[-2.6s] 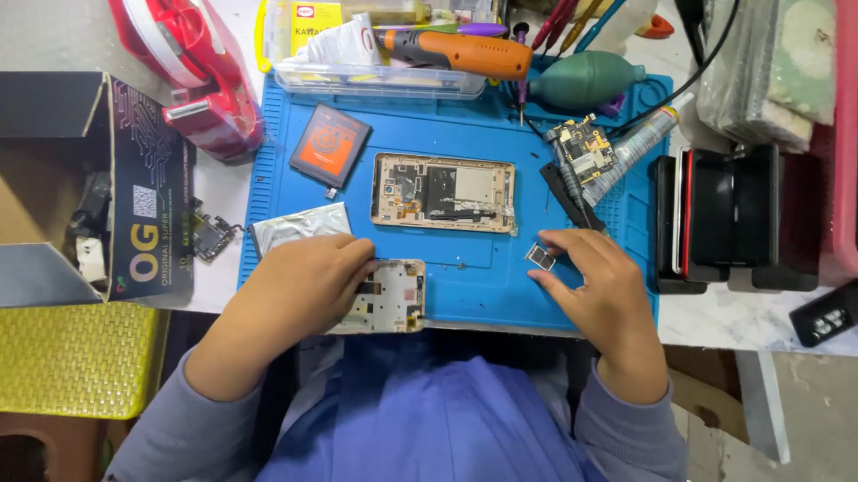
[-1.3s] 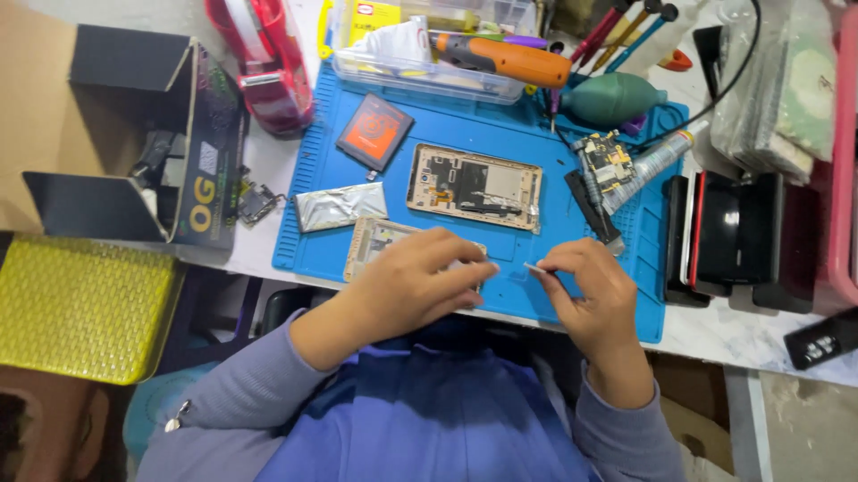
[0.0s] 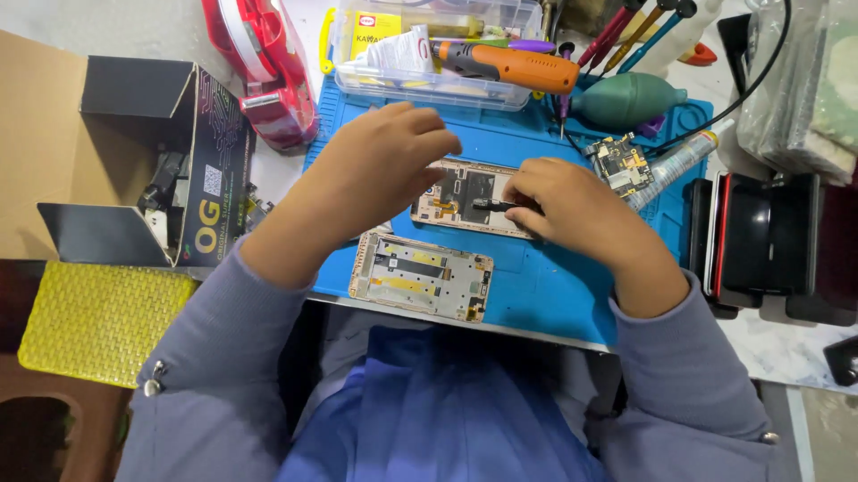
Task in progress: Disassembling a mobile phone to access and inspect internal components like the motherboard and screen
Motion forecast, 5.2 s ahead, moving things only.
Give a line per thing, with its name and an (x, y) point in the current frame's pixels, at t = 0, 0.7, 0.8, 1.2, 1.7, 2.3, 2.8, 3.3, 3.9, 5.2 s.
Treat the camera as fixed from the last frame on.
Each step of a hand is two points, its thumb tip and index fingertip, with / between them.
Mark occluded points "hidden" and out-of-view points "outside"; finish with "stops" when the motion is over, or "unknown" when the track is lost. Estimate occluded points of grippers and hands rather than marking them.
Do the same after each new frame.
gold phone back housing: (476, 199) (478, 198) (480, 197) (481, 195) (478, 189) (466, 140) (482, 188) (465, 152) (470, 242) (469, 229)
crumpled silver foil strip: hidden (522, 163) (548, 144) (566, 148) (563, 154) (560, 162) stops
narrow black phone circuit strip: (493, 205) (490, 187) (490, 187) (490, 187) (490, 187) (586, 105) (606, 90) (577, 122) (536, 174) hidden
left hand: (439, 178)/(450, 157) (442, 163)/(440, 156) (444, 162)/(442, 154) (451, 151)/(447, 151) (449, 137)/(447, 145) (459, 119)/(454, 120) (471, 205)/(464, 219) (433, 109)/(439, 90) (439, 176)/(441, 171) (431, 172)/(426, 171)
right hand: (510, 216)/(514, 210) (523, 172)/(514, 164) (542, 156)/(538, 140) (575, 165)/(572, 135) (522, 180)/(521, 160) (583, 128)/(587, 127) (597, 117)/(605, 114) (567, 140)/(574, 136) (524, 189)/(525, 169) (484, 185)/(477, 189)

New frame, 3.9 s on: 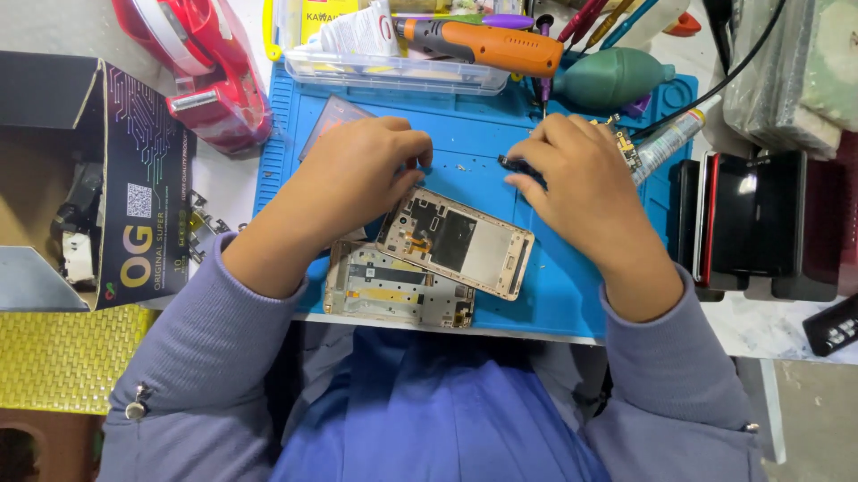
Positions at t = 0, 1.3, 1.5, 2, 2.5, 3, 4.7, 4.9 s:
gold phone back housing: (456, 244) (453, 229) (450, 231) (452, 232) (450, 233) (451, 233) (460, 231) (462, 226)
right hand: (509, 183)/(510, 160) (468, 182)/(460, 188) (468, 182)/(448, 184) (465, 190)/(461, 189) (458, 189)/(470, 190) (458, 184)/(456, 186) (488, 196)/(478, 204) (486, 193)/(485, 200)

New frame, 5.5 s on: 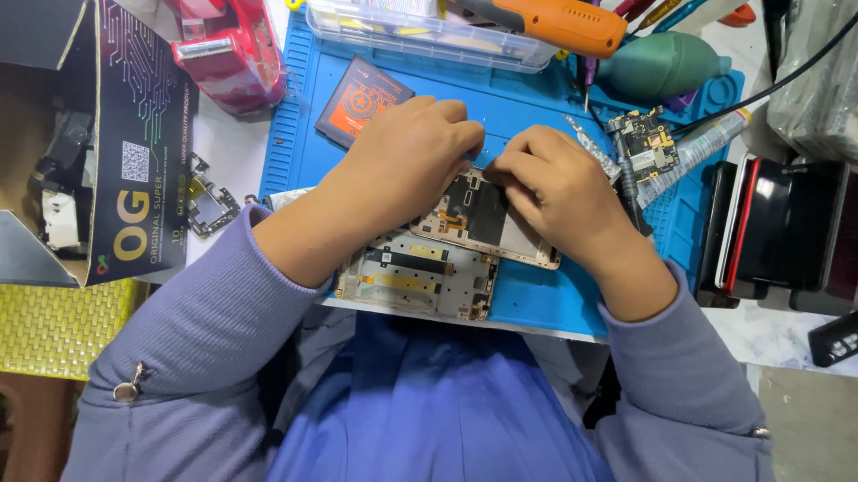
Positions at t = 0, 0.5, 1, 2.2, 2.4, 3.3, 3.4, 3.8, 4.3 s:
gold phone back housing: (485, 214) (492, 218) (492, 218) (492, 218) (492, 218) (492, 218) (492, 218) (494, 221) (502, 206)
left hand: (467, 156)/(463, 157) (499, 172)/(516, 176) (523, 168)/(515, 171) (515, 168)/(509, 166) (515, 167)/(508, 164) (512, 166)/(503, 164) (509, 168)/(502, 164) (466, 172)/(467, 169) (472, 162)/(467, 162)
right hand: (505, 175)/(496, 174) (512, 181)/(562, 148) (521, 182)/(566, 142) (518, 178)/(565, 156) (519, 179)/(566, 160) (526, 167)/(544, 169) (526, 165)/(540, 167) (527, 168)/(537, 163) (517, 168)/(532, 162)

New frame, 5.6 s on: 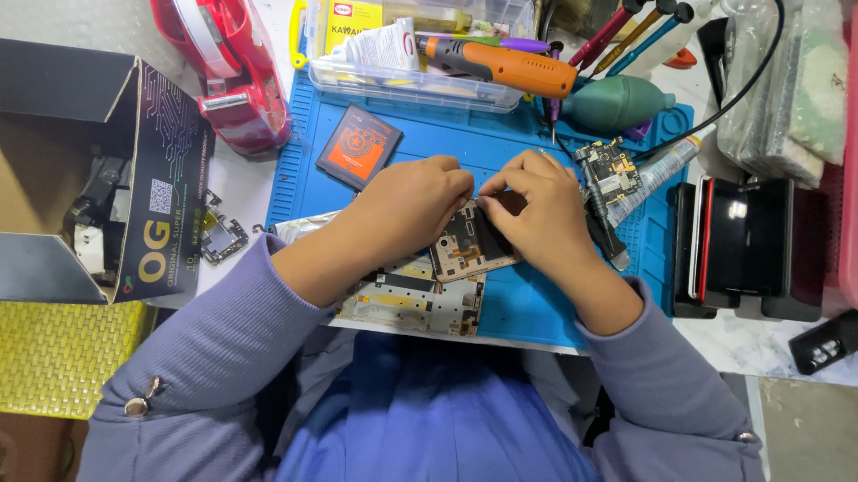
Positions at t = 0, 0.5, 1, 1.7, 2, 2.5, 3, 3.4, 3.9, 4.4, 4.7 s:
gold phone back housing: (493, 230) (489, 229) (489, 231) (488, 232) (489, 231) (483, 241) (482, 245) (482, 248) (482, 247) (481, 237) (476, 244)
left hand: (460, 197)/(460, 197) (456, 194)/(456, 194) (463, 198)/(459, 198) (471, 194)/(454, 200) (471, 196)/(456, 199) (464, 197)/(451, 207) (462, 197)/(452, 214) (462, 202)/(453, 217) (462, 199)/(454, 213) (456, 178)/(455, 185) (438, 167)/(444, 168)

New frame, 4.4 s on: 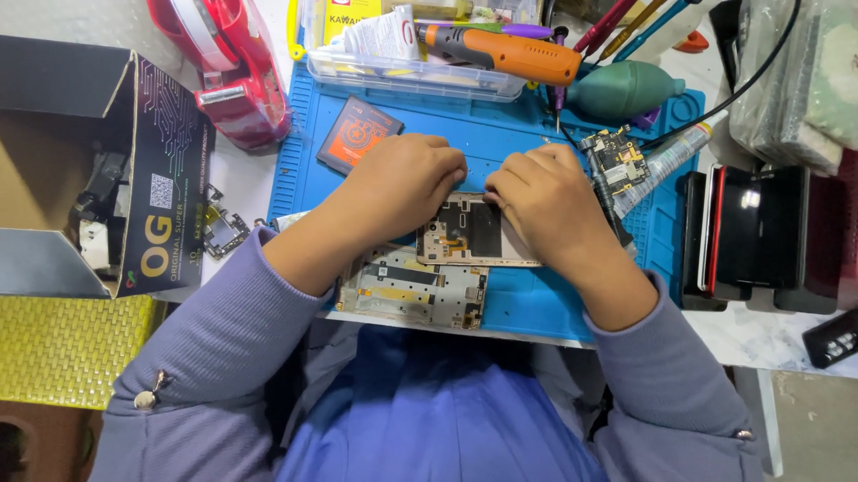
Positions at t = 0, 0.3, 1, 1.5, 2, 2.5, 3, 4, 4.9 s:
silver foil-wrapped battery: (295, 221) (295, 221) (295, 221) (295, 221) (295, 221) (295, 221) (295, 221) (295, 221) (288, 200)
black plastic motherboard cover: (223, 228) (223, 228) (223, 228) (223, 228) (223, 228) (223, 228) (223, 228) hidden (249, 222)
left hand: (457, 170)/(456, 178) (436, 159)/(443, 161) (9, 239)/(12, 238) (74, 286)/(62, 278) (82, 274)/(51, 260) (84, 266)/(52, 254) (108, 261)/(79, 247) (307, 273)/(310, 225) (280, 229)/(260, 193)
right hand: (490, 187)/(500, 189) (487, 194)/(492, 195) (496, 197)/(485, 190) (492, 201)/(488, 194) (487, 197)/(487, 196) (483, 192)/(484, 195) (499, 185)/(494, 205) (516, 182)/(506, 174) (559, 185)/(557, 156)

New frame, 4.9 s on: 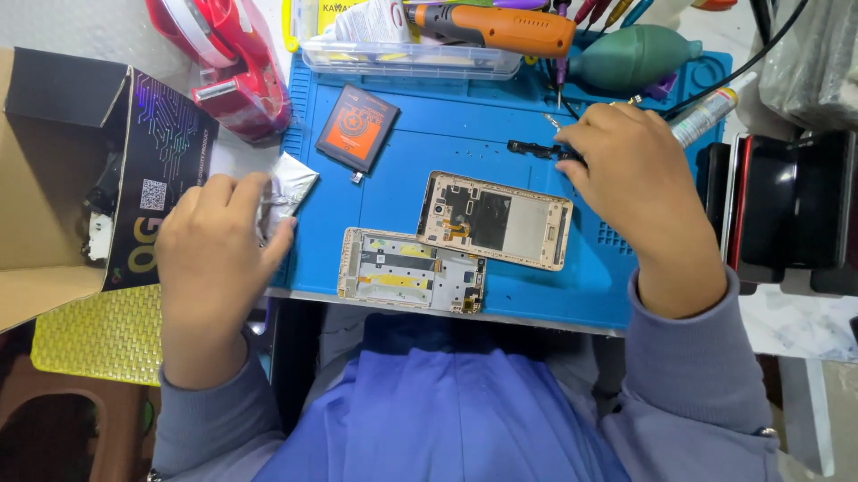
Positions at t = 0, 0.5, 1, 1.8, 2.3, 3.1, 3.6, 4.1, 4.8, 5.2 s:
gold phone back housing: (495, 221) (495, 221) (495, 222) (512, 196) (504, 196) stops
black plastic motherboard cover: (252, 214) (238, 216) (222, 218) stops
black OG cardboard box: (101, 174) (101, 174) (91, 176) (116, 179) (112, 185) stops
left hand: (282, 220)/(260, 185) (261, 212)/(238, 182) (111, 230)/(55, 193) (129, 247)/(124, 220) (149, 239)/(121, 201) (386, 311)/(399, 243) (355, 316)/(353, 210) (351, 321)/(362, 221) (359, 319)/(370, 224) (360, 312)/(366, 230)
right hand: (562, 167)/(559, 136) (561, 157)/(551, 147) (516, 197)/(516, 187) (546, 168)/(549, 171) (540, 169)/(545, 175) (537, 175)/(542, 178) (536, 175)/(538, 178) (535, 175)/(536, 179) (541, 169)/(539, 174) (544, 167)/(542, 172)

